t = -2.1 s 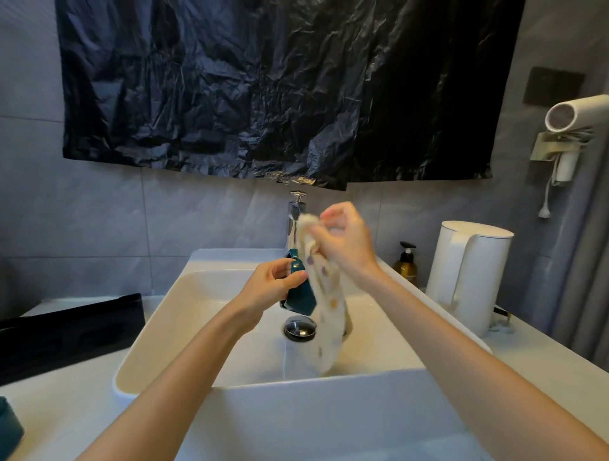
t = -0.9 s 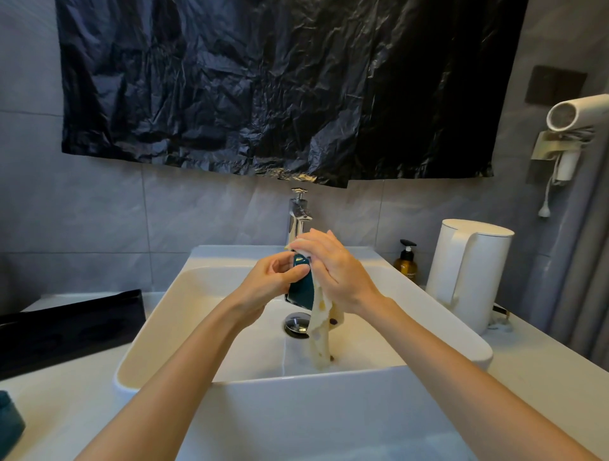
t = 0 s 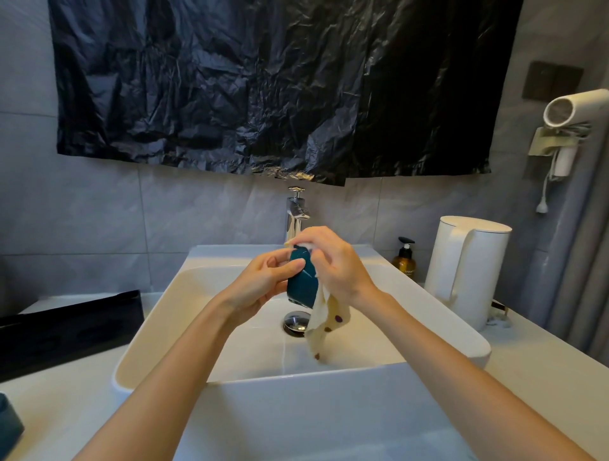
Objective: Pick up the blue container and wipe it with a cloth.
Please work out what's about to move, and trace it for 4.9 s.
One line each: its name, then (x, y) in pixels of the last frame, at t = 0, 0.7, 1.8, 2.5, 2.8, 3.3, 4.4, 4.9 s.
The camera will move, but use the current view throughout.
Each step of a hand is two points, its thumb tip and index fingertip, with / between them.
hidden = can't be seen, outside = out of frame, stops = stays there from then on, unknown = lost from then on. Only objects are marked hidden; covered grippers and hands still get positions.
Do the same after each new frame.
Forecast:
teal faceted ceramic container: (304, 277) (323, 263) (300, 267) (313, 257) (306, 265) (304, 267) (313, 257) (320, 272)
cream polka-dot cloth: (325, 310) (349, 296) (331, 300) (382, 286) (331, 259) (323, 284) (330, 286) (337, 304)
left hand: (305, 260)/(314, 257) (317, 270)/(321, 257) (315, 271)/(320, 264) (312, 267)/(319, 251) (314, 271)/(319, 258) (312, 269)/(314, 256) (315, 271)/(320, 254) (323, 287)/(326, 270)
right hand: (312, 244)/(291, 242) (341, 219)/(314, 242) (318, 230)/(297, 223) (366, 233)/(371, 240) (329, 219)/(328, 207) (318, 237)/(300, 225) (315, 216)/(304, 222) (314, 243)/(325, 230)

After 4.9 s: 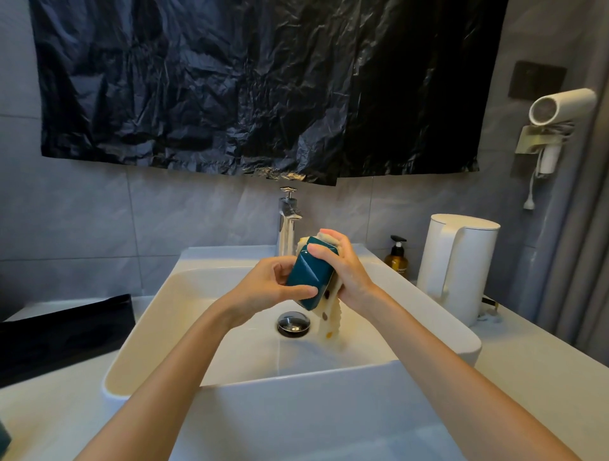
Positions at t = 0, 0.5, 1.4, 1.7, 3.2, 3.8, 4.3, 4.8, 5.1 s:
teal faceted ceramic container: (312, 272) (311, 266) (311, 261) (314, 262) (298, 281) (305, 265) (307, 261) (312, 265) (315, 265)
cream polka-dot cloth: (330, 304) (332, 288) (327, 292) (313, 311) (326, 300) (333, 288) (334, 295) (329, 313) (334, 313)
left hand: (316, 288)/(319, 270) (314, 278)/(318, 267) (315, 283)/(319, 269) (315, 286)/(322, 276) (308, 278)/(310, 270) (312, 276)/(315, 261) (312, 279)/(316, 258) (318, 289)/(323, 269) (310, 271)/(321, 267)
right hand: (306, 243)/(318, 231) (312, 237)/(308, 223) (315, 217)/(302, 214) (322, 226)/(297, 247) (303, 244)/(281, 235) (303, 221)/(283, 226) (311, 216)/(293, 231) (305, 237)/(302, 241) (307, 240)/(313, 223)

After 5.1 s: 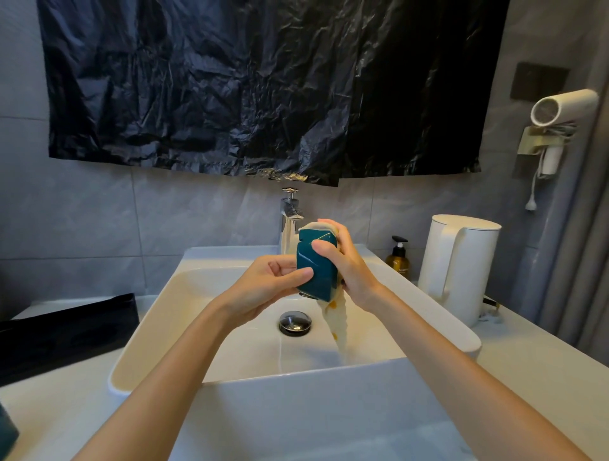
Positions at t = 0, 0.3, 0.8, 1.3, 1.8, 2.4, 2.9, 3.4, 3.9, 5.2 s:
teal faceted ceramic container: (317, 264) (317, 264) (307, 279) (305, 276) (309, 259) (291, 263) (288, 261) (289, 265) (282, 262) (285, 259)
cream polka-dot cloth: (335, 312) (344, 306) (297, 241) (287, 248) (336, 290) (318, 285) (362, 263) (322, 278) (327, 286) (329, 284)
left hand: (312, 270)/(322, 266) (314, 269)/(324, 267) (312, 274)/(316, 265) (309, 272)/(312, 258) (306, 263)/(316, 252) (292, 250)/(303, 247) (285, 245)/(294, 239) (287, 247)/(297, 245) (280, 242)/(290, 239) (271, 241)/(287, 238)
right hand: (309, 240)/(315, 223) (306, 253)/(320, 216) (317, 253)/(294, 247) (312, 242)/(287, 249) (326, 230)/(315, 237) (310, 225)/(300, 218) (343, 230)/(347, 225) (312, 228)/(310, 224) (301, 235)/(288, 230) (314, 231)/(303, 225)

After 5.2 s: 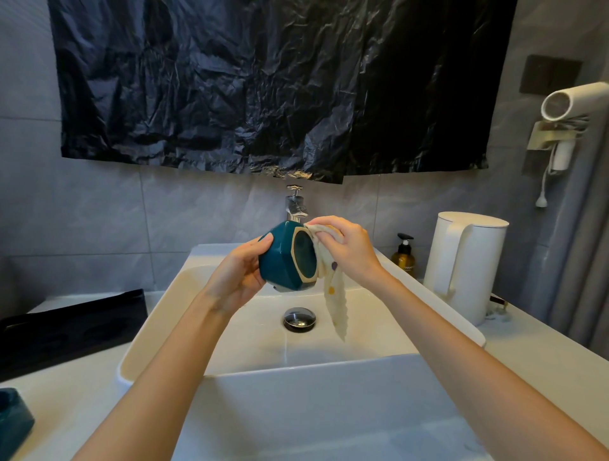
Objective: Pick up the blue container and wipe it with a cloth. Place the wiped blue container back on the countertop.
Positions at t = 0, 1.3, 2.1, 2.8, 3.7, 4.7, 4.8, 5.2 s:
teal faceted ceramic container: (288, 256) (264, 244) (277, 252) (281, 251) (381, 260) (393, 249) (396, 247) (354, 239)
cream polka-dot cloth: (332, 280) (298, 297) (314, 277) (321, 286) (529, 366) (486, 390) stops
left hand: (274, 237)/(290, 235) (255, 228)/(270, 229) (268, 229)/(281, 230) (272, 232)/(285, 231) (388, 277)/(387, 263) (383, 278)/(377, 250) (352, 260)/(345, 236) (327, 251)/(325, 202)
right hand: (317, 228)/(307, 222) (280, 258)/(277, 241) (297, 243)/(291, 233) (308, 240)/(305, 235) (503, 303)/(487, 305) (410, 243)/(418, 245) (408, 242)/(420, 242) (362, 257)/(376, 219)

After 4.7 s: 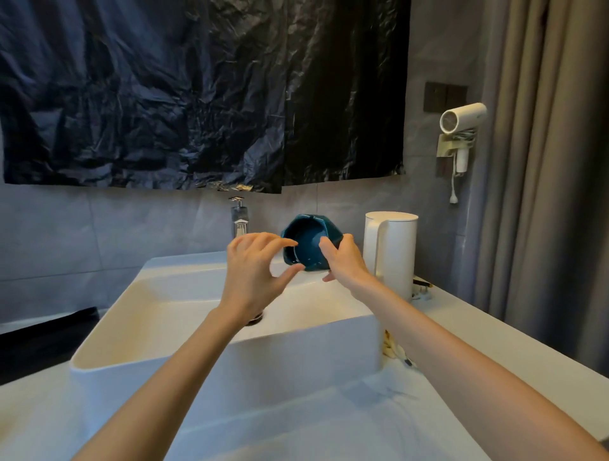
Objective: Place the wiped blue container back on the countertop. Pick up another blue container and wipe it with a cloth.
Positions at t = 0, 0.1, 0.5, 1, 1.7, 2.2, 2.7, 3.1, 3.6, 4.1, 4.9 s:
teal faceted ceramic container: (311, 242) (312, 240) (280, 237) (223, 239) outside (41, 357) (41, 386) (28, 397) (14, 405) (25, 399) (25, 399)
teal faceted ceramic container: outside outside outside outside outside outside outside outside outside outside (146, 242)
left hand: (299, 264)/(294, 243) (274, 252)/(269, 234) (258, 248)/(253, 208) (198, 247)/(190, 218) outside outside outside outside outside outside (116, 243)/(118, 212)
right hand: (322, 236)/(333, 238) (321, 235)/(333, 235) (288, 251)/(296, 219) (226, 242)/(238, 220) outside (41, 345)/(76, 351) (41, 363)/(70, 371) (32, 377)/(42, 390) (33, 388)/(47, 379) outside (177, 241)/(178, 232)

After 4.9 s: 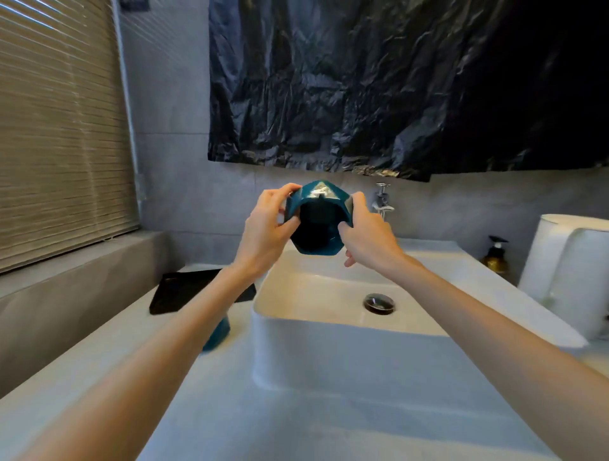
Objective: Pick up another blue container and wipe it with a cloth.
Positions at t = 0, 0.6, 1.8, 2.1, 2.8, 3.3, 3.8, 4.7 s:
teal faceted ceramic container: (319, 218) (414, 220) (429, 277) (416, 266) (393, 245) (407, 246) (390, 247) (390, 250)
cream polka-dot cloth: hidden hidden (573, 386) (592, 336) (417, 247) (431, 248) (420, 247) (406, 264)
left hand: (296, 215)/(300, 188) (397, 239)/(398, 200) (424, 267)/(413, 277) (410, 257)/(401, 266) (394, 238)/(386, 237) (408, 220)/(421, 227) (396, 223)/(403, 220) (395, 224)/(409, 234)
right hand: (343, 220)/(345, 212) (434, 228)/(445, 194) (577, 391)/(578, 379) (603, 329)/(590, 314) (413, 243)/(419, 222) (426, 240)/(422, 222) (416, 248)/(432, 228) (399, 236)/(393, 231)

